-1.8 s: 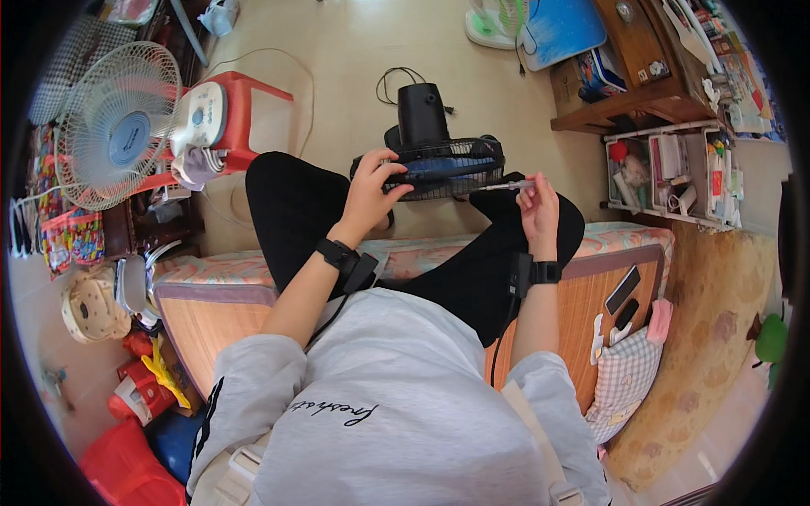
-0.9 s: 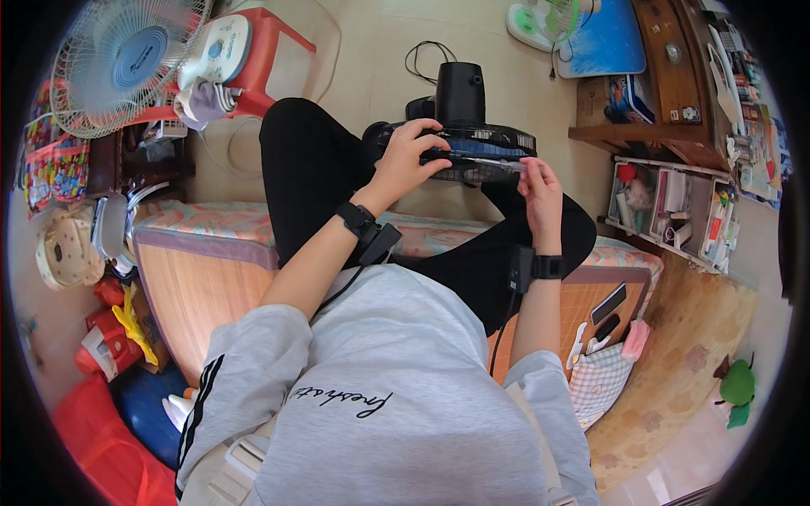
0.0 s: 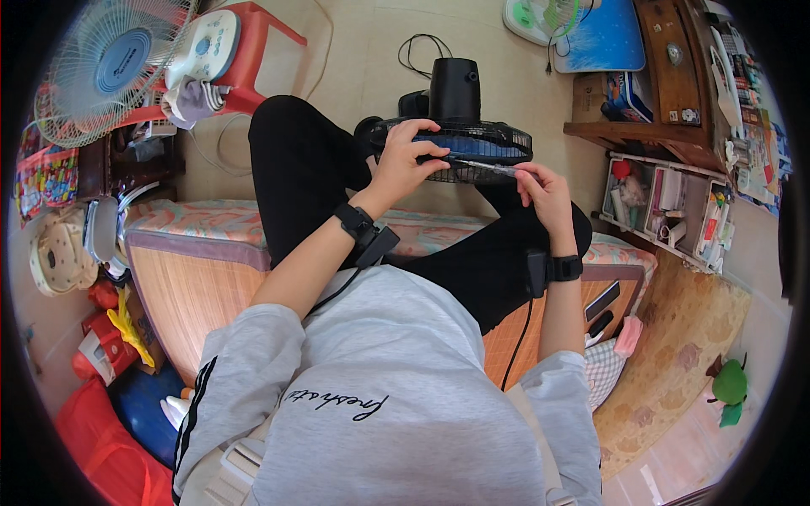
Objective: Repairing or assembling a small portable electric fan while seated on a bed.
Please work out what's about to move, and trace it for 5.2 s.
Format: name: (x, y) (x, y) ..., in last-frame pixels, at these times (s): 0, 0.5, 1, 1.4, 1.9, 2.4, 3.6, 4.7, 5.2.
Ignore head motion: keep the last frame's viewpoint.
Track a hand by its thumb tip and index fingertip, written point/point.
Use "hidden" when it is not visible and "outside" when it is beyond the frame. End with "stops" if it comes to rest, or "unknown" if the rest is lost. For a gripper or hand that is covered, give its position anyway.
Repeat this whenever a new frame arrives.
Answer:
small screwdriver with translucent handle: (496, 168) (491, 167) (494, 167) (489, 165) (541, 164) (535, 171) (533, 170) (54, 133) hidden
black desk fan with dark blue blades: (457, 135) (462, 138) (458, 139) (455, 139) (422, 141) (356, 133) (243, 98) stops
white table fan with light blue blades: (118, 61) (118, 61) (118, 61) (118, 61) (118, 61) (118, 61) (164, 41) (137, 32) (137, 32)
left hand: (442, 167)/(442, 154) (442, 166)/(441, 154) (443, 165)/(441, 154) (440, 160)/(438, 149) (455, 156)/(427, 100) (437, 124)/(405, 80) (259, 69)/(238, 61) (57, 191)/(54, 154) unknown
right hand: (518, 174)/(514, 171) (520, 164)/(514, 179) (505, 175)/(508, 164) (504, 175)/(501, 178) (552, 173)/(539, 180) (546, 177)/(527, 182) (541, 185)/(522, 181) (65, 166)/(73, 156) unknown

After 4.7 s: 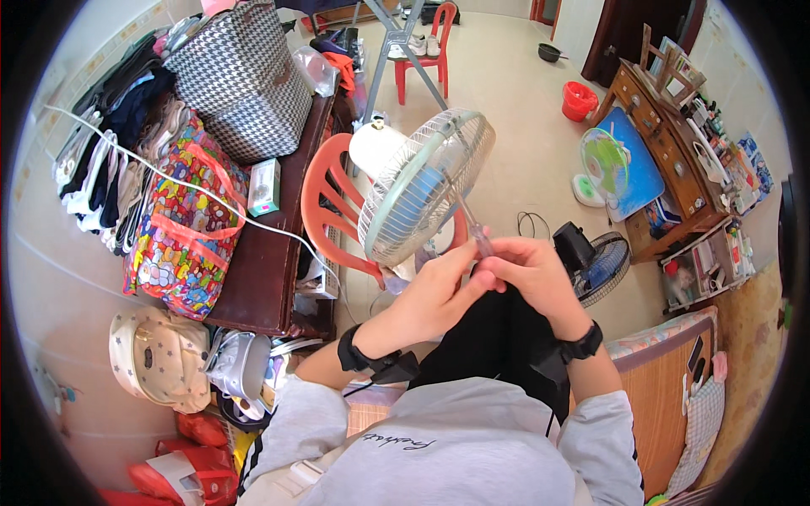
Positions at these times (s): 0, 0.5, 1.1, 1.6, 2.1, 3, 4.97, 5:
small screwdriver with translucent handle: (473, 225) (403, 179) (402, 168) (406, 167) (401, 166) (402, 171) (408, 154) (409, 153)
left hand: (490, 277)/(500, 243) (401, 198)/(405, 197) (394, 186)/(389, 176) (395, 181)/(395, 171) (390, 181)/(388, 168) (394, 185)/(390, 173) (395, 173)/(393, 157) (395, 174)/(393, 157)
right hand: (487, 262)/(475, 259) (494, 168)/(484, 155) (487, 139)/(474, 113) (487, 143)/(473, 114) (491, 149)/(475, 116) stops

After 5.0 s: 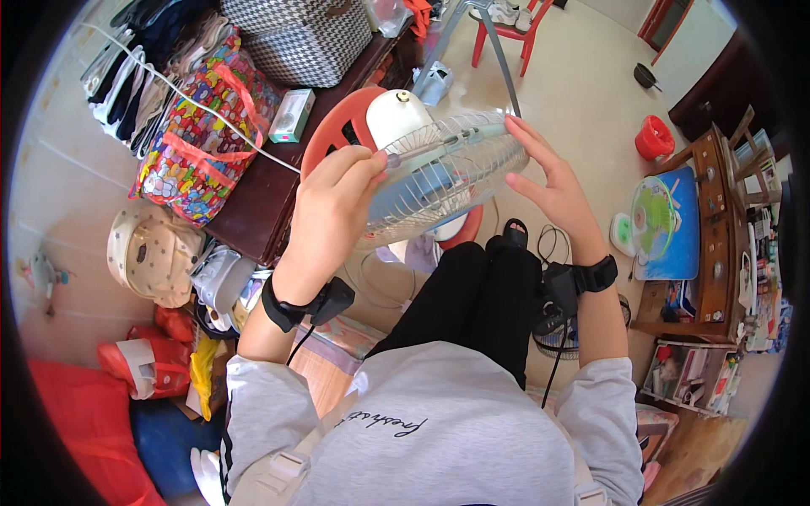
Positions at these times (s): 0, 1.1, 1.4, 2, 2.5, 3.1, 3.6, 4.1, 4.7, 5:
left hand: (379, 175)/(380, 158) (378, 169)/(375, 153) (381, 170)/(375, 154) (382, 163)/(383, 143) stops
right hand: (512, 179)/(510, 124) (501, 189)/(505, 124) (483, 184)/(515, 148) (482, 182)/(501, 120) stops

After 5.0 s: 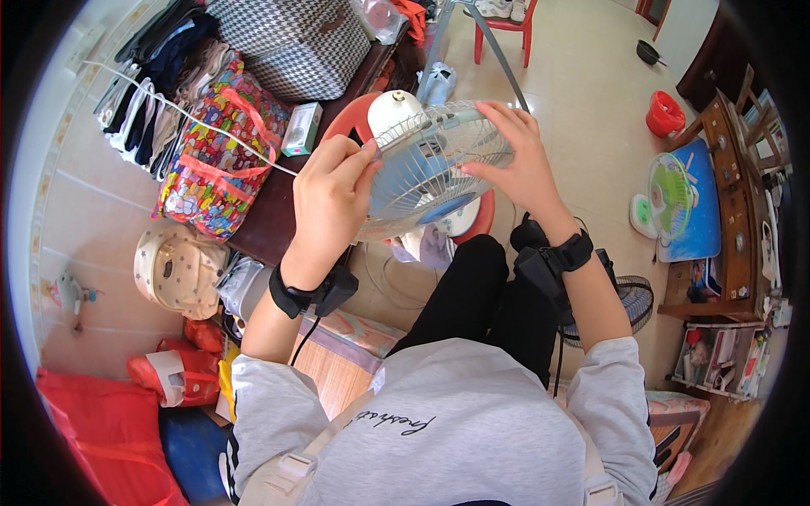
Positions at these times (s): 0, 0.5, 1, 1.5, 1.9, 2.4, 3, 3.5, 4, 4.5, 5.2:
small screwdriver with translucent handle: (386, 147) (382, 148) (385, 144) (379, 150) (337, 142) (380, 153) (395, 154) (402, 155) (401, 152) stops
white table fan with light blue blades: (427, 170) (425, 172) (426, 170) (421, 173) (419, 171) (424, 173) (447, 164) (452, 164) (451, 164) (446, 164) (439, 165)
left hand: (372, 162)/(370, 149) (368, 162)/(362, 155) (375, 162)/(373, 143) (364, 167)/(365, 149) (347, 160)/(343, 155) (363, 165)/(365, 155) (380, 170)/(379, 162) (385, 169)/(386, 168) (384, 163)/(384, 171) (390, 167)/(385, 158) (381, 166)/(376, 155)
right hand: (470, 172)/(480, 109) (466, 175)/(477, 111) (469, 173)/(480, 111) (468, 174)/(477, 112) (467, 175)/(495, 137) (485, 170)/(501, 148) (522, 148)/(524, 122) (523, 150)/(525, 119) (521, 150)/(523, 118) (515, 154)/(523, 119) (506, 152)/(518, 119)

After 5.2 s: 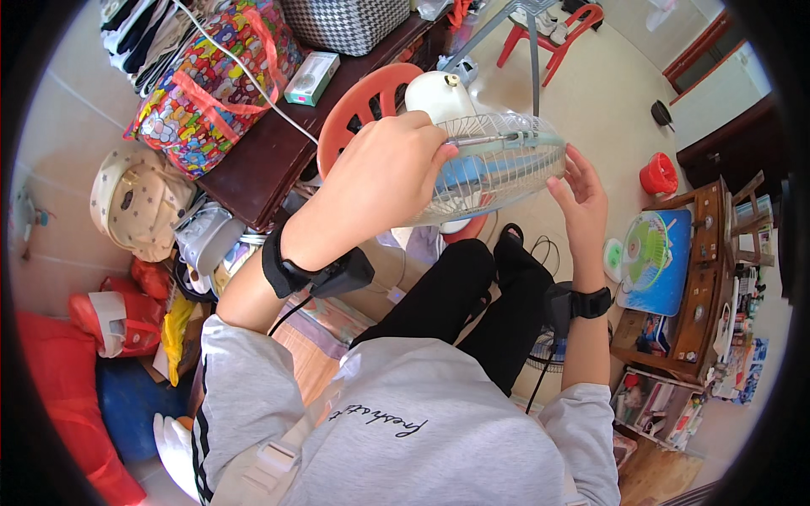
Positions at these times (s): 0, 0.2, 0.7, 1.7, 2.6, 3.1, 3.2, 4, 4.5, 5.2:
small screwdriver with translucent handle: (466, 143) (458, 139) (458, 139) (437, 110) (442, 108) (428, 99) (382, 98) hidden hidden (302, 214)
white table fan with light blue blades: (478, 167) (474, 167) (471, 167) (479, 177) (482, 172) (484, 174) (484, 174) (444, 161) (448, 164) (464, 166)
left hand: (442, 155)/(440, 141) (441, 157)/(439, 142) (438, 156)/(443, 132) (459, 169)/(448, 125) (455, 199)/(446, 124) (452, 190)/(438, 115) (425, 155)/(401, 110) (333, 198)/(359, 198) (316, 185)/(347, 188) (298, 189)/(319, 189)
right hand: (549, 179)/(567, 150) (547, 179)/(564, 149) (544, 178)/(562, 148) (517, 183)/(553, 172) (521, 178)/(551, 162) (537, 187)/(568, 168) (558, 190)/(572, 177) (522, 178)/(503, 170) (521, 171)/(498, 154) (608, 326)/(612, 325)

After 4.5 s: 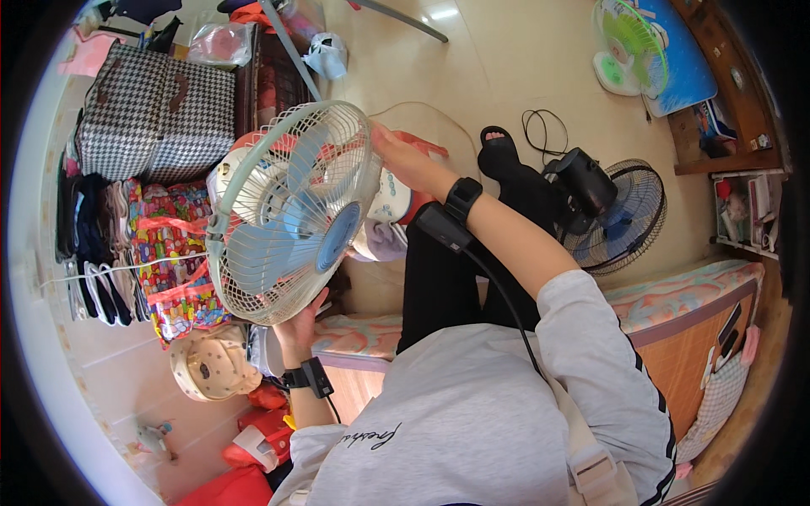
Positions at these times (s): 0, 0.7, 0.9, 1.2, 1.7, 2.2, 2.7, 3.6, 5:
small screwdriver with translucent handle: hidden (283, 303) (288, 299) (287, 299) (288, 299) (198, 295) (224, 269) (232, 260) (218, 268)
left hand: (257, 295)/(284, 269) (264, 293)/(279, 277) (267, 287)/(285, 277) (265, 284)/(283, 278) (264, 286)/(280, 284) (203, 311)/(211, 301) (227, 285)/(218, 270) (233, 275)/(231, 264) (222, 273)/(221, 270)
right hand: (374, 129)/(358, 125) (643, 183)/(648, 177) (641, 232)/(644, 232) (634, 228)/(636, 227) (643, 229)/(624, 223) (673, 232)/(668, 220) (611, 155)/(601, 144) (316, 176)/(285, 113) (301, 208)/(267, 144)

